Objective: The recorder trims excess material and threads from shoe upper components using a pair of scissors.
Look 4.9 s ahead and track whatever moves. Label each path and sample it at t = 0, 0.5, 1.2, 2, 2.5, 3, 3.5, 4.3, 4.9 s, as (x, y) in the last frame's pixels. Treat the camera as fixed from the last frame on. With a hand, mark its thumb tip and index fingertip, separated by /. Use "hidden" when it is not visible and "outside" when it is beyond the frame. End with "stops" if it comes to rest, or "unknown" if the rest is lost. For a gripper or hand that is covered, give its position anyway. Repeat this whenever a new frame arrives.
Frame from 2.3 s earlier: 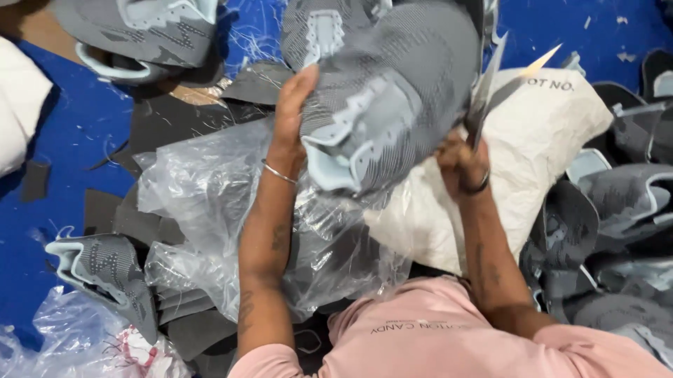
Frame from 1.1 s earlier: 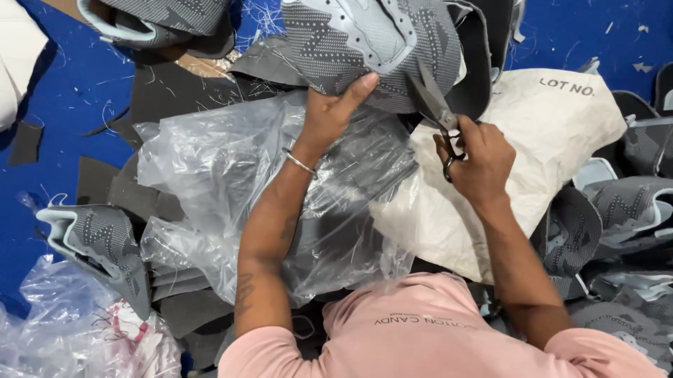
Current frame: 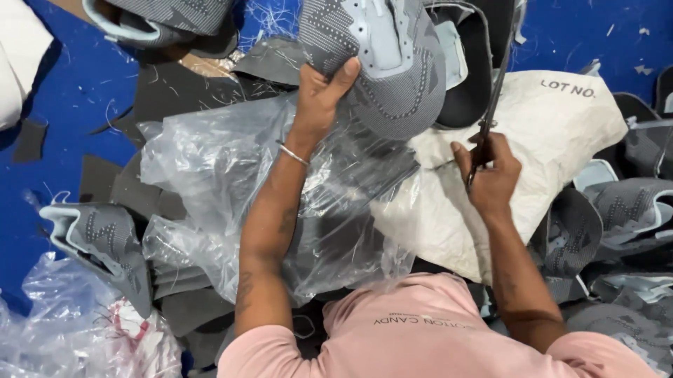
large metal scissors with black handles: (487, 124) (477, 121) (477, 122) (467, 118) (535, 76) (486, 79) (490, 73) (464, 58) (484, 25)
grey knit shoe upper with light blue tongue: (376, 58) (382, 71) (385, 77) (379, 55) (391, 52) (394, 41) (393, 43) (415, 102) (416, 111)
left hand: (354, 67)/(362, 67) (362, 89)/(371, 79) (361, 94)/(370, 80) (347, 73)/(351, 61) (367, 94)/(366, 73) (365, 93)/(365, 68) (371, 94)/(374, 72) (398, 114)/(390, 56) (398, 132)/(393, 114)
right hand: (453, 145)/(470, 143) (504, 130)/(501, 113) (485, 136)/(490, 125) (436, 134)/(456, 131) (476, 99)/(495, 85) (457, 107)/(488, 91) (466, 95)/(481, 90) (422, 108)/(429, 76) (447, 71)/(459, 55)

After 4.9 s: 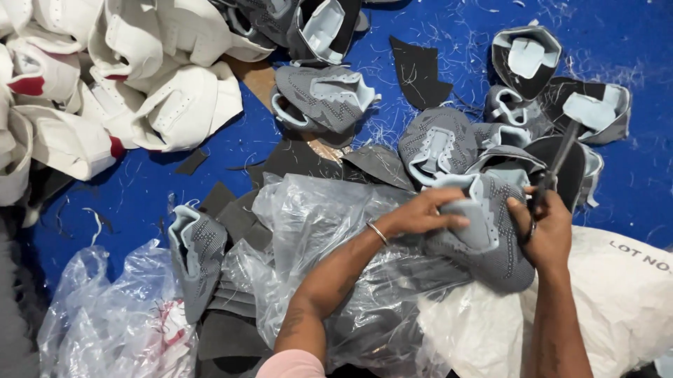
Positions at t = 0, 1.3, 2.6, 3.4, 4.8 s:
large metal scissors with black handles: (548, 181) (502, 225) (484, 228) (470, 253) (490, 246)
grey knit shoe upper with light blue tongue: (484, 226) (446, 141) (472, 166) (488, 170) (485, 177)
left hand: (465, 233)/(464, 220) (426, 174)/(420, 147) (435, 189)/(437, 172) (435, 189)/(442, 177) (435, 190)/(444, 179)
right hand: (514, 205)/(526, 197) (477, 240)/(491, 231) (469, 245)/(483, 232) (494, 286)/(454, 277) (469, 269)/(496, 254)

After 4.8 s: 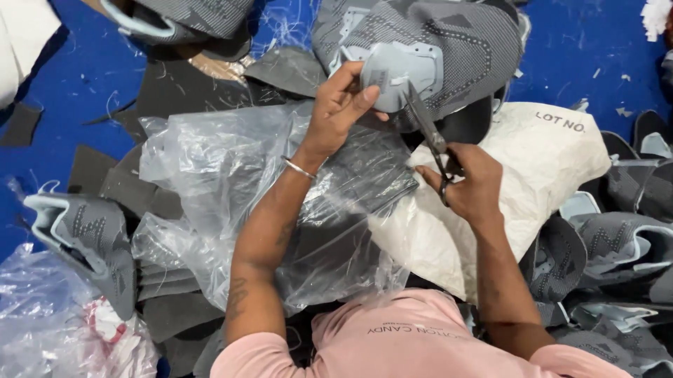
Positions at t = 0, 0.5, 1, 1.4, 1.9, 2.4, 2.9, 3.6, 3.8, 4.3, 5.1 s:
large metal scissors with black handles: (435, 142) (468, 150) (478, 94) (471, 95) (443, 125) (440, 124) (452, 122) (417, 172) (413, 169) (408, 168) (455, 134)
grey knit shoe upper with light blue tongue: (431, 61) (439, 87) (425, 84) (422, 96) (418, 101) (412, 99) (412, 105) (419, 107) (417, 108) (414, 107) (418, 114)
left hand: (373, 91)/(381, 72) (381, 97)/(387, 81) (399, 113)/(387, 81) (388, 112)/(395, 71) (402, 113)/(409, 101) (398, 116)/(407, 97) (397, 107)/(393, 105) (397, 105)/(391, 105) (390, 102)/(386, 104) (391, 102)/(387, 104) (378, 91)/(380, 81)
right hand: (416, 171)/(442, 149) (431, 162)/(456, 147) (430, 109)/(450, 83) (428, 110)/(453, 82) (422, 109)/(424, 91) (422, 108)/(425, 89) (435, 111)/(435, 101) (435, 194)/(403, 195) (430, 192)/(395, 195) (428, 190)/(390, 191) (418, 143)/(434, 134)

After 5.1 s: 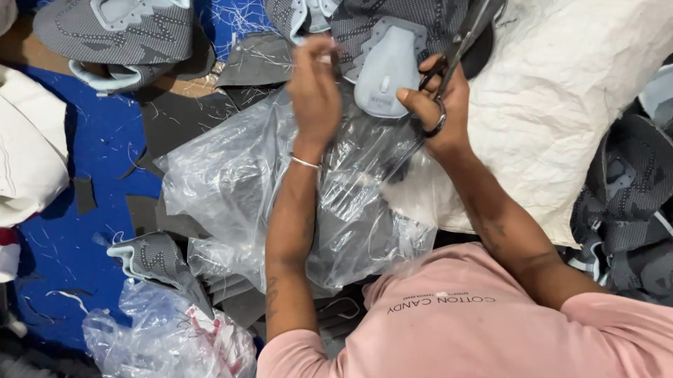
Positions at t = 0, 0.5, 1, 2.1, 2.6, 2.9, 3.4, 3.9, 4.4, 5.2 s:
large metal scissors with black handles: (452, 58) (422, 71) (409, 77) (534, 64) (430, 98) (438, 76) (461, 50) (418, 25) (411, 31) (421, 18)
grey knit shoe upper with light blue tongue: (394, 53) (382, 59) (376, 58) (444, 77) (373, 113) (375, 118) (379, 105) (372, 101) (360, 98) (341, 75)
left hand: (328, 54)/(326, 40) (354, 58)/(352, 53) (363, 62)/(358, 55) (382, 98)/(384, 100) (364, 106)/(353, 105) (369, 121)/(365, 113) (375, 92)/(375, 31) (366, 77)/(363, 58) (373, 113)/(381, 94) (347, 75)/(339, 49)
right hand: (404, 92)/(425, 69) (384, 116)/(401, 93) (378, 121)/(394, 98) (474, 95)/(481, 48) (402, 134)/(411, 102) (409, 130)/(409, 103) (421, 112)/(420, 81) (391, 72)/(399, 49) (387, 54)/(389, 38) (390, 64)/(385, 40)

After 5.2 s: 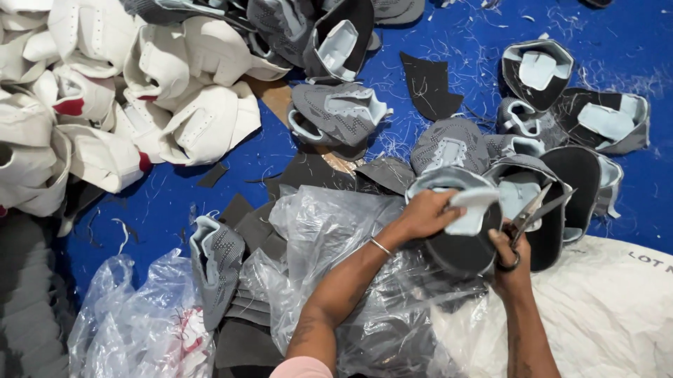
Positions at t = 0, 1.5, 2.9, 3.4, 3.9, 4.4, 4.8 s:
large metal scissors with black handles: (523, 220) (520, 265) (480, 254) (481, 250) (477, 254) (477, 254) (491, 270)
grey knit shoe upper with light blue tongue: (455, 220) (461, 186) (488, 206) (487, 205) (487, 205) (501, 211) (494, 209)
left hand: (462, 221)/(463, 207) (444, 184)/(445, 181) (449, 197)/(456, 187) (451, 199)/(463, 196) (453, 200)/(464, 201) (456, 203)/(466, 199) (448, 194)/(457, 197)
right hand: (492, 232)/(492, 220) (515, 275)/(500, 266) (465, 273)/(492, 260) (463, 269)/(493, 253) (463, 275)/(477, 261) (455, 267)/(484, 266) (460, 279)/(472, 278)

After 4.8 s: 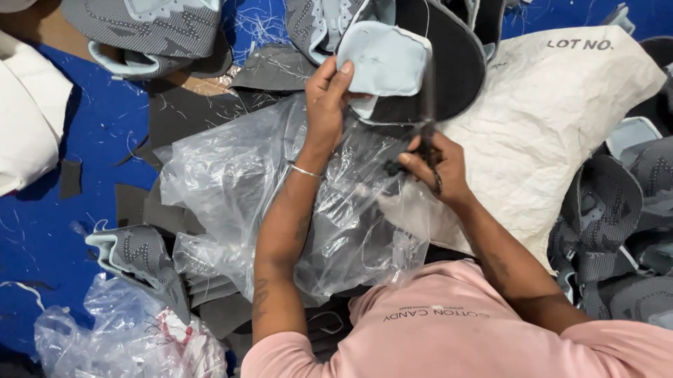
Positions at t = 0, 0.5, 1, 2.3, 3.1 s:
large metal scissors with black handles: (426, 131) (450, 141) (438, 113) (414, 111) (413, 128)
grey knit shoe upper with light blue tongue: (410, 60) (404, 62) (383, 67) stops
left hand: (350, 65)/(362, 61) (344, 64)/(352, 52) (343, 65)/(356, 57) (348, 70)/(361, 60) (344, 67)/(356, 57)
right hand: (398, 157)/(410, 148) (434, 154)/(462, 139) (422, 145)/(454, 119) (397, 141)/(428, 111) (418, 147)/(429, 139)

